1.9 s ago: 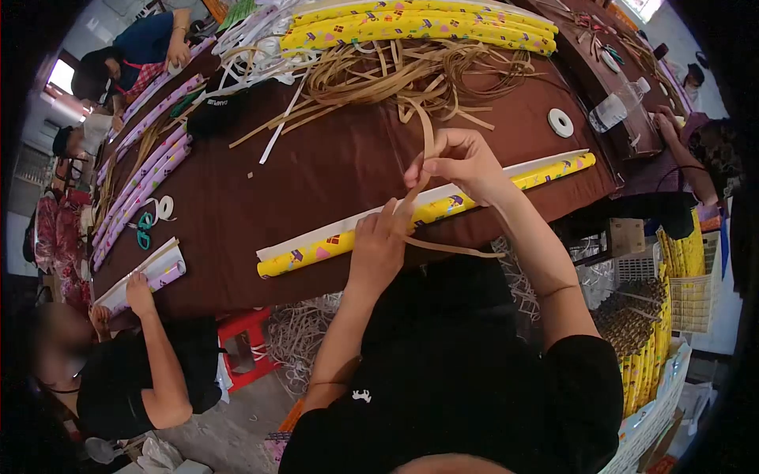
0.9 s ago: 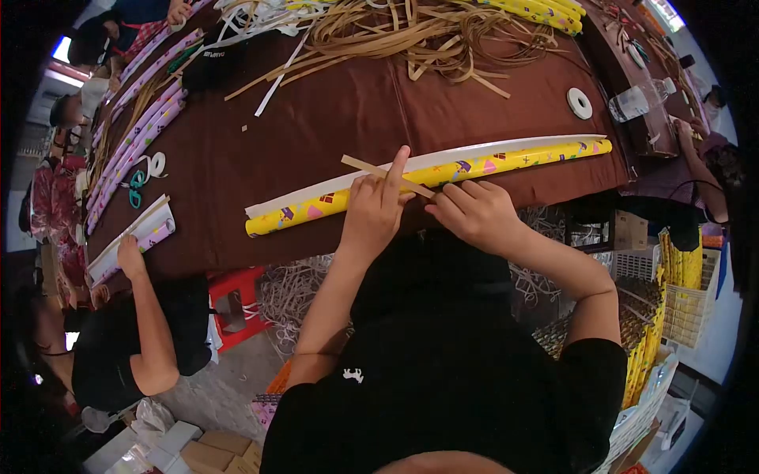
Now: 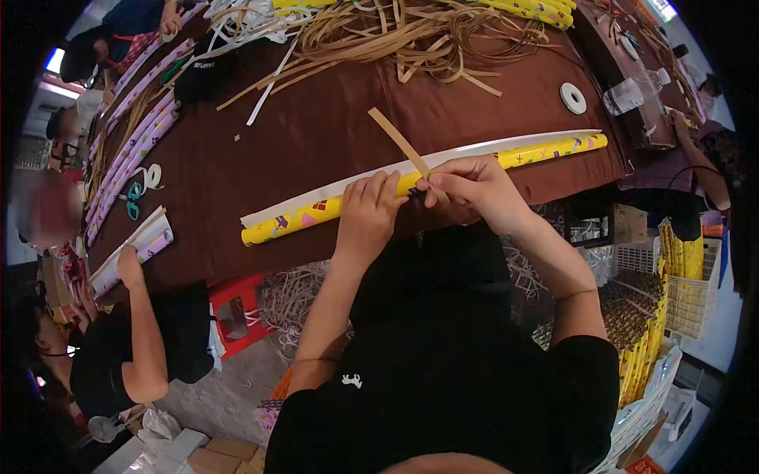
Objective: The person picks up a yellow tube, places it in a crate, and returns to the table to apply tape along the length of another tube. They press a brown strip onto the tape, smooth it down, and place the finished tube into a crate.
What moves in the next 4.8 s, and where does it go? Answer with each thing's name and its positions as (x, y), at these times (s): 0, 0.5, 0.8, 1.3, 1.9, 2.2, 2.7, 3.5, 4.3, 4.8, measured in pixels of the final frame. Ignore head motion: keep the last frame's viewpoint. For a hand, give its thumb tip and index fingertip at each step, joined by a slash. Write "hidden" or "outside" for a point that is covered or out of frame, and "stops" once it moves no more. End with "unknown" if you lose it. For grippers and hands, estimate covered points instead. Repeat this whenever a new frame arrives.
yellow patterned paper tube: (420, 177) (418, 179) (413, 183) (414, 178) (403, 189) (394, 192) (393, 193) (396, 194) stops
brown paper strip: (448, 199) (441, 189) (396, 220) (372, 217) (376, 249) (388, 243) (393, 233) (398, 231) (404, 228) (407, 227)
left hand: (402, 199)/(395, 172) (401, 200)/(395, 175) (395, 197)/(393, 177) (398, 202)/(392, 181) (249, 232)/(247, 227) (240, 232)/(240, 228) (243, 230)/(238, 230) (242, 231)/(243, 230) (234, 231)/(233, 233) (242, 227)/(243, 232)
right hand: (435, 179)/(421, 188) (421, 193)/(410, 176) (384, 181)/(367, 179) (308, 181)/(310, 192) (295, 208)/(301, 215) (295, 200)/(292, 197) (297, 211)/(287, 204) (305, 209)/(296, 202) (315, 201)/(310, 190) (317, 201)/(313, 192)

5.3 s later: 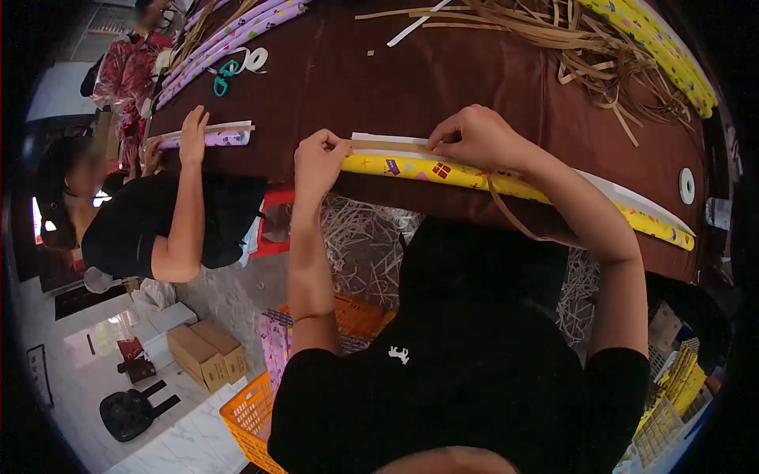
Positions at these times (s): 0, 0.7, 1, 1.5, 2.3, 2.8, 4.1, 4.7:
yellow patterned paper tube: (522, 188) (522, 188) (522, 188) (522, 188) (522, 188) (522, 191) (589, 208) (585, 203)
brown paper strip: (516, 224) (519, 224) (517, 224) (518, 225) (518, 226) (515, 234) (608, 205) (598, 194)
left hand: (345, 144)/(341, 148) (348, 143)/(340, 145) (345, 144)/(339, 146) (345, 140)/(339, 145) (334, 138)/(329, 134) (429, 167)/(423, 152) (418, 166)/(418, 150) (417, 166)/(417, 151)
right hand: (438, 153)/(431, 146) (440, 152)/(432, 146) (440, 151)/(432, 147) (441, 151)/(433, 146) (440, 150)/(435, 145) (435, 156)/(442, 136) (705, 265)/(703, 267) (686, 231)/(686, 230)

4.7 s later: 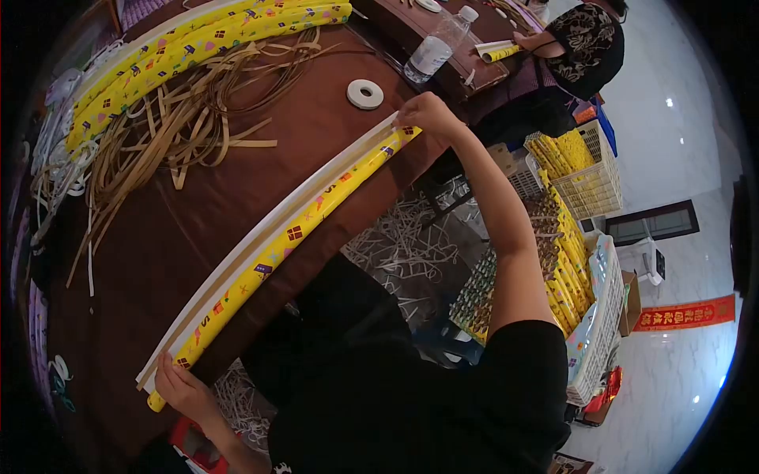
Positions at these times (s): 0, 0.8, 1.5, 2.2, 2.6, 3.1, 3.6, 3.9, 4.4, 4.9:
yellow patterned paper tube: (285, 238) (283, 241) (282, 244) (243, 288) (245, 286) (245, 288) (251, 293) (275, 273) (291, 259) (290, 262)
brown paper strip: (275, 229) (273, 231) (274, 234) (229, 272) (227, 283) (228, 285) hidden hidden hidden hidden
right hand: (398, 123)/(400, 120) (389, 128)/(399, 116) (341, 139)/(340, 118) (260, 246)/(259, 240) (251, 268)/(241, 254) (255, 277)/(250, 267) (262, 309)/(233, 306) (253, 329)/(232, 319) (366, 220)/(371, 211) (425, 157)/(421, 162)

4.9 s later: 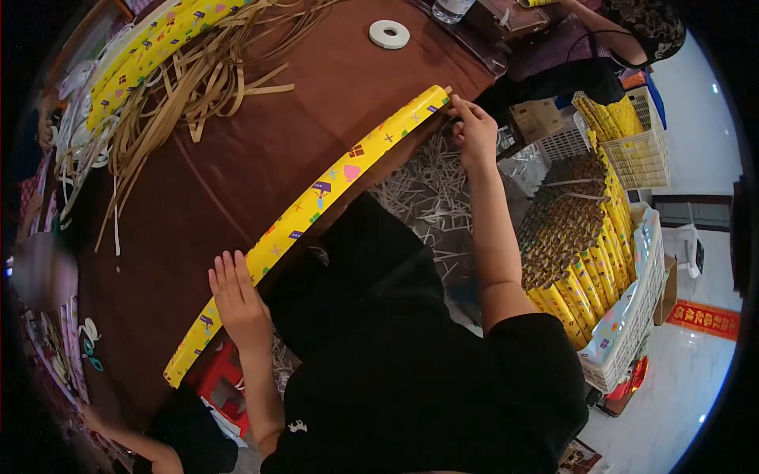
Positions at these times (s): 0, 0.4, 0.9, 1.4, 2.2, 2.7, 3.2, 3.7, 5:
yellow patterned paper tube: (308, 206) (308, 206) (283, 226) (282, 234) (284, 233) (283, 233) (284, 229) (291, 222) (288, 222)
left hand: (240, 281)/(236, 252) (240, 283)/(236, 253) (241, 281)/(231, 252) (238, 280)/(230, 254) (241, 278)/(221, 249) (236, 274)/(215, 250) (236, 279)/(215, 249) (237, 269)/(208, 245) (242, 266)/(208, 242)
right hand: (458, 96)/(454, 102) (450, 94)/(450, 100) (453, 73)/(442, 76) (453, 95)/(446, 96) (452, 103)/(448, 107) (455, 104)/(464, 106) (269, 299)/(236, 265) (301, 265)/(276, 211) (287, 301)/(259, 244)

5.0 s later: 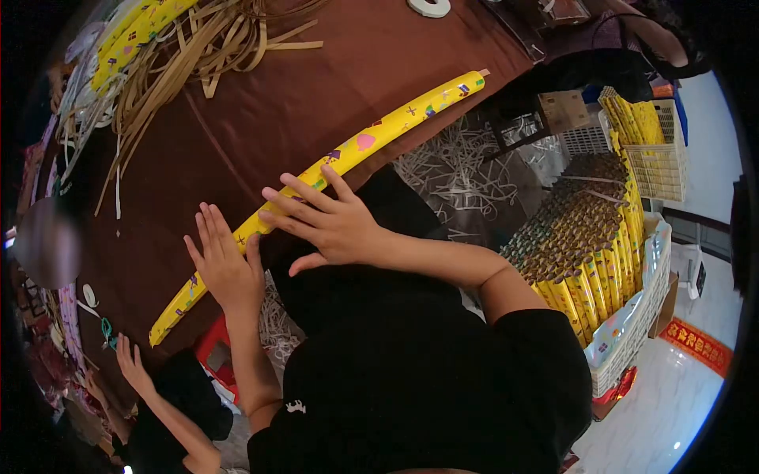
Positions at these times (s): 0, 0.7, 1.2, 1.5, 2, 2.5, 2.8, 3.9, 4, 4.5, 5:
yellow patterned paper tube: (302, 187) (329, 169) (325, 170) (318, 175) (308, 181) (268, 217) (280, 213) (249, 248) (247, 250) (286, 217) (286, 217)
left hand: (248, 232)/(212, 205) (248, 232)/(213, 205) (247, 232)/(214, 204) (249, 231)/(214, 204) (253, 231)/(215, 204) (269, 218)/(223, 196) (249, 269)/(199, 258) (216, 313)/(183, 317) (215, 313)/(181, 317) (205, 321)/(178, 321) (200, 317)/(195, 309)
right hand: (294, 273)/(269, 209) (484, 85)/(491, 74) (480, 84)/(488, 70) (480, 79)/(494, 64) (301, 249)/(279, 192) (386, 169)/(391, 98) (343, 176)/(310, 169) (219, 308)/(201, 303) (217, 309)/(201, 304) (224, 317)/(209, 305) (253, 293)/(216, 253)

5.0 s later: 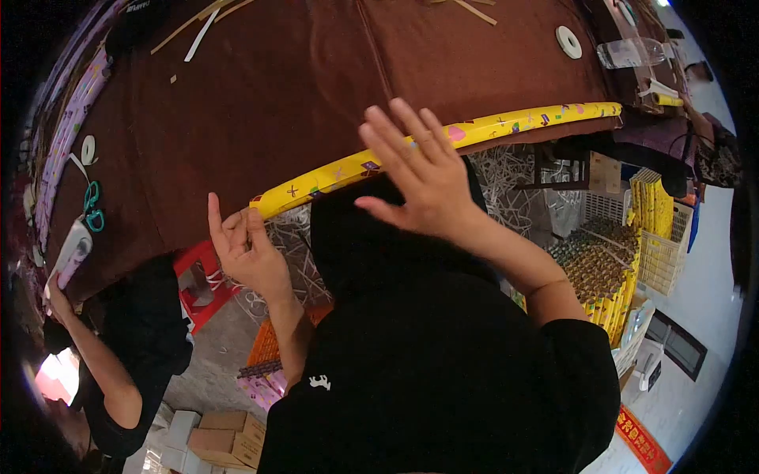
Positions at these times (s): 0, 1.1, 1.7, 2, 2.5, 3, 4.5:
yellow patterned paper tube: (448, 137) (442, 140) (442, 141) (468, 133) (461, 118) (441, 114) (526, 154)
left hand: (251, 209)/(245, 199) (248, 209)/(221, 190) (249, 209)/(251, 200) (242, 210)/(240, 204) (161, 243)/(148, 232) (157, 237)/(142, 221) (637, 241)/(644, 207)
right hand: (360, 200)/(360, 131) (288, 294)/(261, 208) (472, 174)/(511, 117) (548, 133)/(586, 109) (523, 144)/(540, 98) (545, 117)/(557, 80) (492, 216)/(504, 204)

